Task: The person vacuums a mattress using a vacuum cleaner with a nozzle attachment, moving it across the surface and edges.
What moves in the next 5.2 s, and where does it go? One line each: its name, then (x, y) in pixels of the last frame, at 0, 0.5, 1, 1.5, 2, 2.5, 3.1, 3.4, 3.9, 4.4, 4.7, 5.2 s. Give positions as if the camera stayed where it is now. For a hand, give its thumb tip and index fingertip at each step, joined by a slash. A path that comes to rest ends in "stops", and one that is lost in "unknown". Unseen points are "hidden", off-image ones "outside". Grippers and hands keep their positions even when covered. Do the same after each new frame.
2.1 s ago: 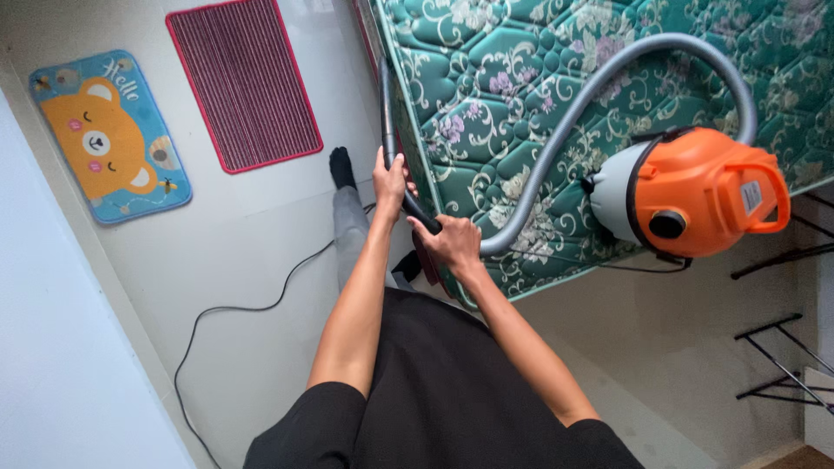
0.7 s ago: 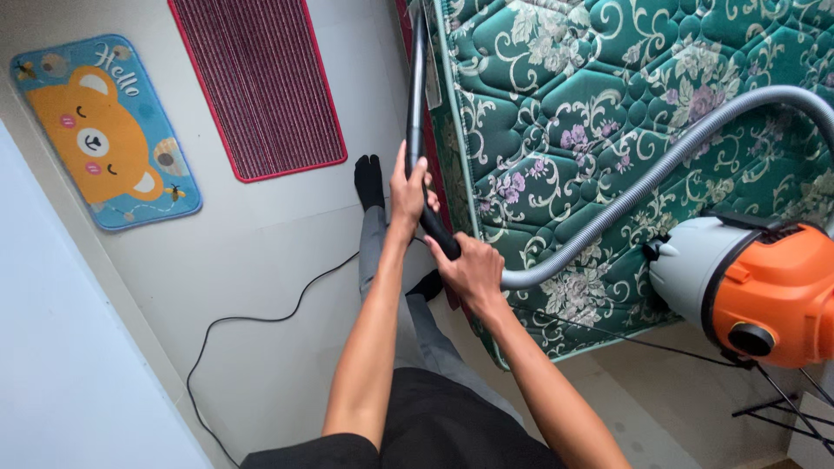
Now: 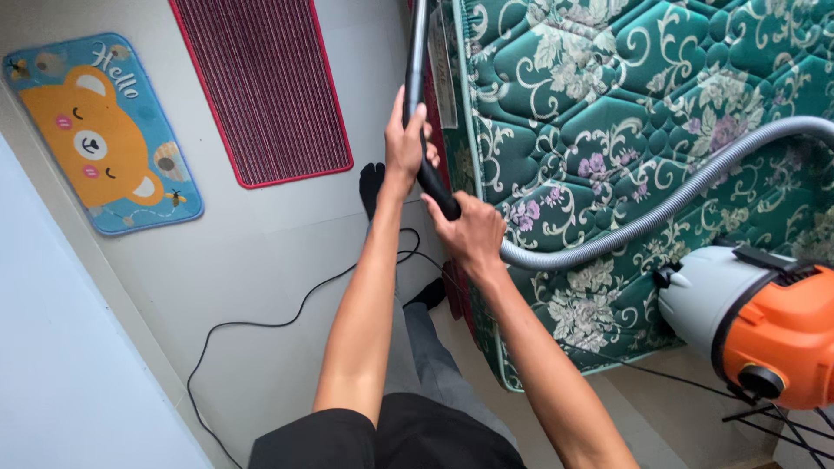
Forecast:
black vacuum nozzle wand with gray hose: (413, 94) (405, 61) (415, 142) (407, 64) (387, 34) (405, 122) (404, 105) (403, 45) (406, 102) (421, 172) (430, 210) (442, 242)
left hand: (421, 107)/(405, 83) (414, 76)/(394, 53) (423, 168)/(407, 146) (416, 81)/(399, 61) (398, 51)/(379, 33) (414, 144)/(397, 122) (413, 121)/(396, 101) (413, 64)/(391, 45) (414, 121)/(396, 100) (428, 193)/(413, 172) (437, 229)/(424, 207) (451, 259)/(438, 237)
right hand: (424, 200)/(454, 209) (414, 173)/(447, 188) (425, 248)/(454, 261) (417, 168)/(449, 185) (401, 143)/(433, 161) (413, 221)/(444, 236) (414, 199)/(443, 214) (412, 145)/(442, 163) (411, 197)/(439, 218) (429, 268)/(457, 281) (440, 306)/(466, 313) (453, 342)/(482, 349)

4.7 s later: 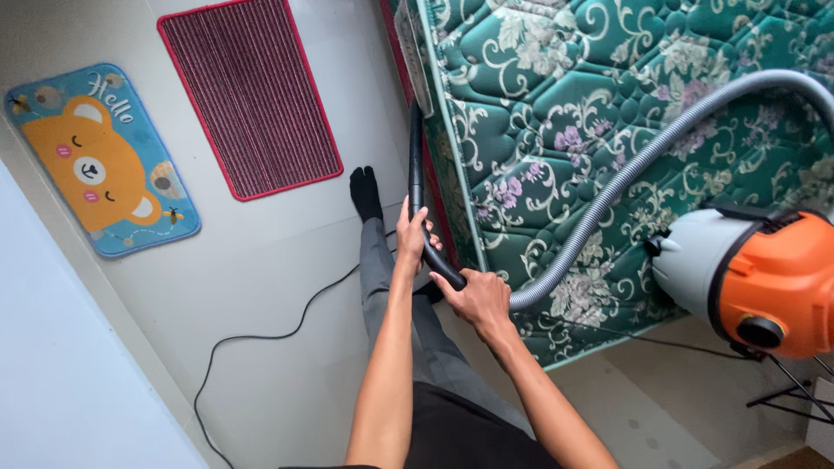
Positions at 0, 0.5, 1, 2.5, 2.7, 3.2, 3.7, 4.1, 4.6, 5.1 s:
black vacuum nozzle wand with gray hose: (416, 191) (430, 220) (415, 188) (397, 154) (395, 142) (421, 207) (459, 255) (470, 254) (451, 211) (447, 202)
left hand: (425, 210)/(411, 192) (440, 238)/(426, 220) (425, 202)/(413, 183) (411, 170)/(386, 145) (406, 156)/(385, 131) (434, 217)/(408, 194) (481, 265)/(436, 232) (493, 267)/(441, 228) (471, 232)/(426, 195) (472, 231)/(425, 193)
right hand: (433, 277)/(459, 284) (449, 310)/(477, 316) (434, 276)/(456, 292) (420, 255)/(447, 263) (417, 245)/(444, 254) (447, 312)/(468, 320) (493, 340)/(497, 360) (495, 322)/(492, 346) (478, 288)/(479, 314) (475, 281)/(477, 309)

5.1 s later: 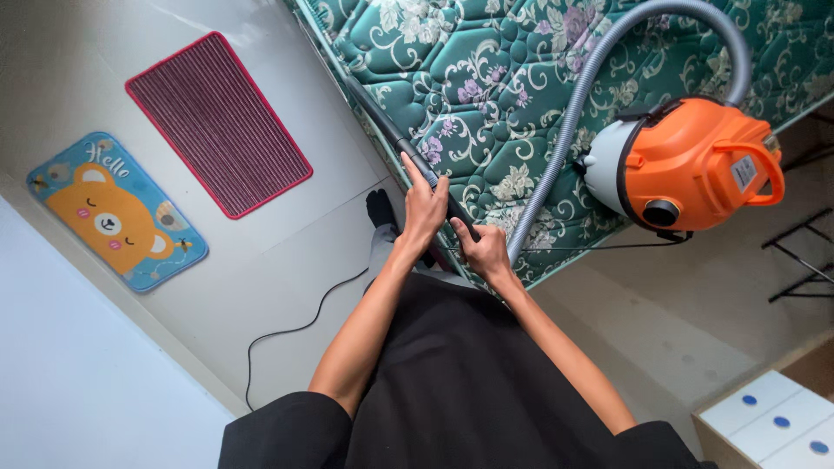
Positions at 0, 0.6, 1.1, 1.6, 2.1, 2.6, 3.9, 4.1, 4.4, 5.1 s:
black vacuum nozzle wand with gray hose: (414, 156) (409, 151) (397, 126) (413, 171) (427, 196) (414, 166) (408, 123) (417, 132) (414, 130) (395, 109)
left hand: (443, 178)/(395, 155) (439, 177)/(390, 150) (416, 136)/(370, 108) (433, 181)/(391, 160) (446, 205)/(404, 190) (437, 183)/(399, 167) (430, 142)/(390, 122) (439, 149)/(400, 133) (433, 144)/(397, 134) (416, 116)/(381, 114)
right hand: (454, 222)/(465, 249) (446, 220)/(453, 247) (424, 184)/(431, 221) (453, 232)/(463, 250) (471, 261)/(486, 274) (454, 233)/(465, 243) (448, 211)/(459, 225) (460, 212)/(472, 236) (458, 202)/(472, 231) (448, 170)/(466, 205)

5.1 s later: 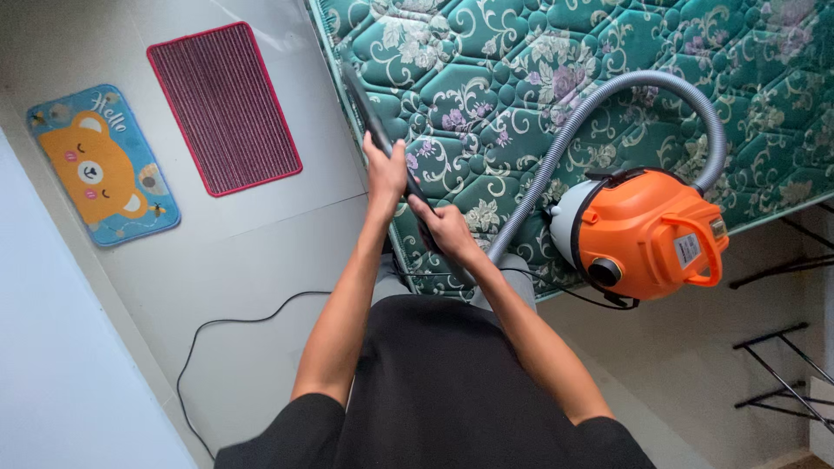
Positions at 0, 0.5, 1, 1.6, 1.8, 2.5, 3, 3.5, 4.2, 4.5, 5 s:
black vacuum nozzle wand with gray hose: (379, 134) (379, 162) (372, 131) (393, 185) (386, 163) (390, 171) (390, 158) (380, 142) (385, 172) (373, 132) (391, 145)
left hand: (399, 145)/(369, 136) (403, 182)/(362, 157) (396, 157)/(356, 128) (419, 206)/(378, 176) (409, 186)/(372, 158) (413, 194)/(376, 163) (410, 174)/(375, 148) (398, 159)/(369, 132) (403, 196)/(398, 175) (393, 152)/(388, 132) (412, 156)/(406, 139)
right hand: (414, 201)/(426, 237) (404, 222)/(413, 254) (396, 195)/(406, 229) (418, 248)/(430, 281) (409, 230)/(423, 258) (415, 236)/(429, 275) (411, 217)/(425, 259) (401, 204)/(420, 245) (405, 244)/(421, 284) (397, 196)/(412, 238) (420, 211)/(420, 237)

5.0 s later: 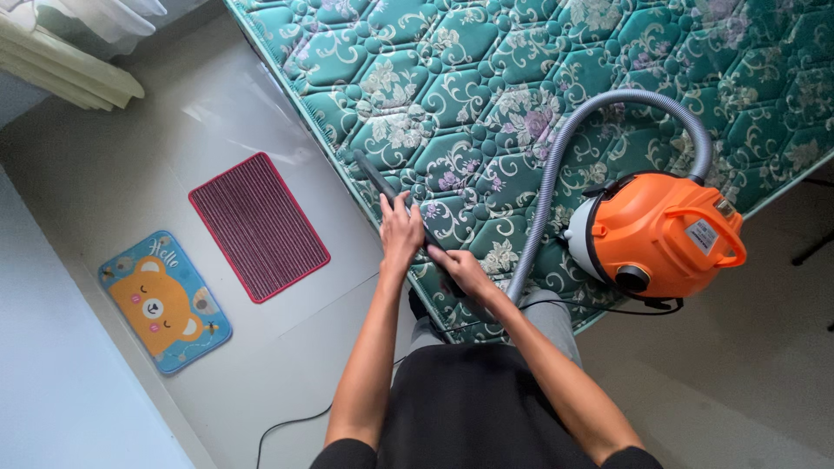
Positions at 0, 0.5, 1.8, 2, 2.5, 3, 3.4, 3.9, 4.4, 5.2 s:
black vacuum nozzle wand with gray hose: (392, 199) (396, 211) (393, 206) (379, 195) (347, 193) (384, 216) (422, 208) (404, 167) (425, 217) (446, 224)
left hand: (413, 204)/(404, 191) (411, 219)/(404, 203) (406, 211)/(403, 198) (394, 203)/(391, 190) (358, 193)/(359, 183) (401, 220)/(397, 208) (461, 231)/(427, 203) (439, 187)/(411, 161) (463, 243)/(431, 216) (465, 247)/(429, 223)
right hand: (432, 249)/(438, 273) (431, 283)/(443, 266) (424, 265)/(442, 270) (414, 257)/(428, 261) (374, 246)/(390, 245) (416, 278)/(436, 287) (459, 264)/(465, 267) (440, 221)/(449, 232) (463, 279)/(472, 281) (474, 274)/(478, 286)

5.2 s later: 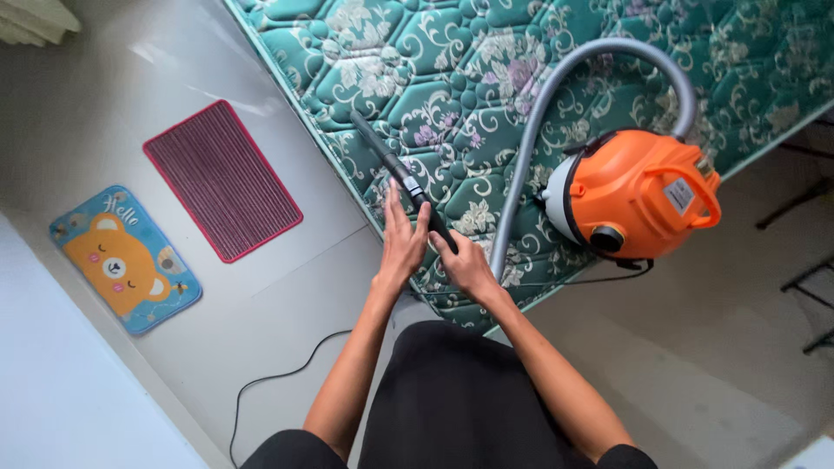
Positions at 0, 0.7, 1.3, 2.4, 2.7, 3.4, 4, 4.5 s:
black vacuum nozzle wand with gray hose: (408, 182) (431, 193) (426, 194) (404, 147) (425, 173) (409, 97) (436, 168) (418, 109)
left hand: (426, 207)/(390, 181) (453, 248)/(426, 232) (460, 233)/(460, 234) (448, 212)/(454, 222) (471, 243)/(475, 251) (451, 165)/(455, 175) (481, 245)/(483, 253) (457, 181)/(459, 193)
right hand: (435, 237)/(440, 250) (446, 228)/(436, 239) (442, 191)/(438, 183) (397, 167)/(388, 128) (421, 193)/(413, 159) (403, 114)/(396, 80) (433, 189)/(426, 155) (414, 125)/(407, 91)

